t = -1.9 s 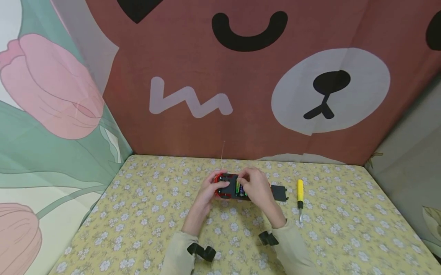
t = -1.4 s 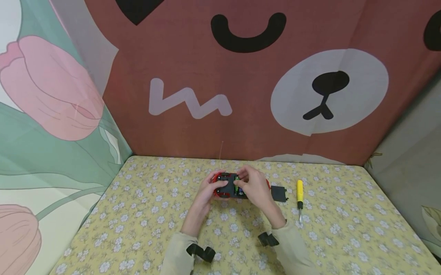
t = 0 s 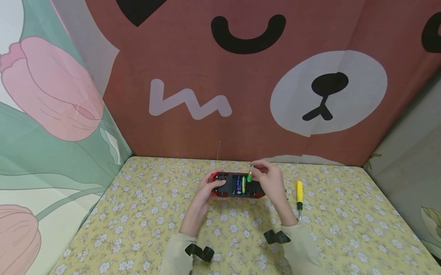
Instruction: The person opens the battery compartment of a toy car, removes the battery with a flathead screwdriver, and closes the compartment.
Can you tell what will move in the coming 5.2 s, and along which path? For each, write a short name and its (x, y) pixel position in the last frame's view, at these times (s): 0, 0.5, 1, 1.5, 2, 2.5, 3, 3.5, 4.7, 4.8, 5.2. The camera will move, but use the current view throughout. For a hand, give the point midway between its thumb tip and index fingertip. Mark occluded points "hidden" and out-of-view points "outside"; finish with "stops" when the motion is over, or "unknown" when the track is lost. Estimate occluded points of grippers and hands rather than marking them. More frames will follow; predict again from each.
red toy car: (238, 186) (238, 184) (237, 184) (236, 184) (235, 184) (234, 183) (232, 184) stops
green battery: (250, 174) (255, 172) (262, 170) (266, 170) (267, 171) (268, 174) (268, 175) (267, 177) (264, 182) (263, 183) (264, 186)
blue battery: (238, 185) (238, 183) (237, 183) (236, 183) (235, 182) (233, 182) stops
green battery: (244, 185) (243, 183) (242, 183) (240, 183) (240, 182) (238, 182) stops
left hand: (226, 176) (225, 175) (224, 174) (223, 175) (221, 174) (220, 173) (219, 173) stops
right hand: (252, 167) (259, 163) (264, 162) (269, 162) (269, 164) (270, 166) (269, 167) (268, 169) (265, 176) (265, 177) (264, 180)

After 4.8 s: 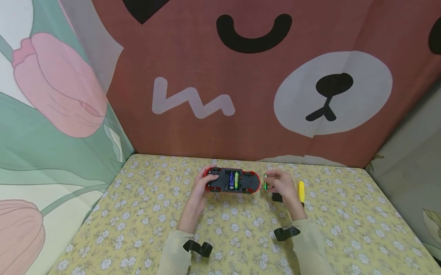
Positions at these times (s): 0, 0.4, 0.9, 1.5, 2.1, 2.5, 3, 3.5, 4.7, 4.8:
green battery: (265, 183) (265, 186) (265, 190) (265, 193) (265, 195) stops
right hand: (267, 177) (266, 180) (265, 185) (266, 187) (266, 188) (265, 189) (264, 193) (266, 191) (259, 172) (257, 173)

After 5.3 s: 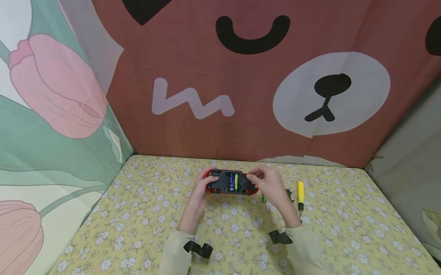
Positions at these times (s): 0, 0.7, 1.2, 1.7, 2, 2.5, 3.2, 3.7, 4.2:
right hand: (249, 176) (240, 182) (236, 185) (234, 185) (233, 185) stops

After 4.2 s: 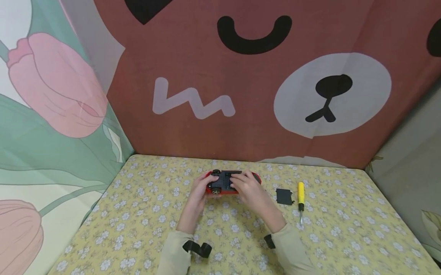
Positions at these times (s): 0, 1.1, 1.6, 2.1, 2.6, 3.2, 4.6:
blue battery: hidden hidden hidden (237, 179) (244, 173) (261, 169) (275, 179)
right hand: (231, 184) (232, 181) (233, 181) (236, 175) (244, 168) (261, 162) (277, 171)

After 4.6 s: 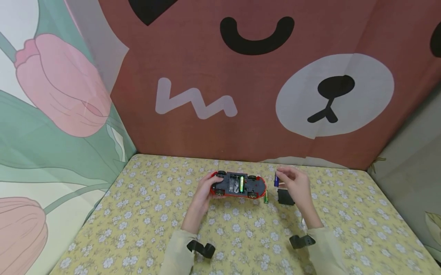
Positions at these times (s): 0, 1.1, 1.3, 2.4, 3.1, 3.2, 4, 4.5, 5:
blue battery: (276, 180) (275, 187) (275, 188) (273, 193) (273, 197) stops
right hand: (278, 171) (278, 179) (277, 180) (275, 186) (274, 189) stops

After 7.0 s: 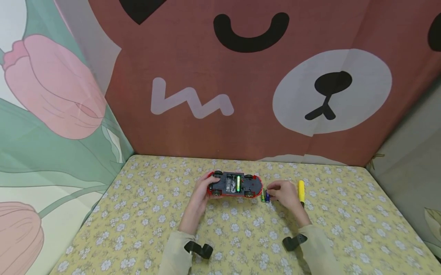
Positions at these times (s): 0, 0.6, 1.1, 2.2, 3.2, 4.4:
right hand: (269, 190) (276, 178) (271, 163) (243, 169) (239, 174) (241, 175)

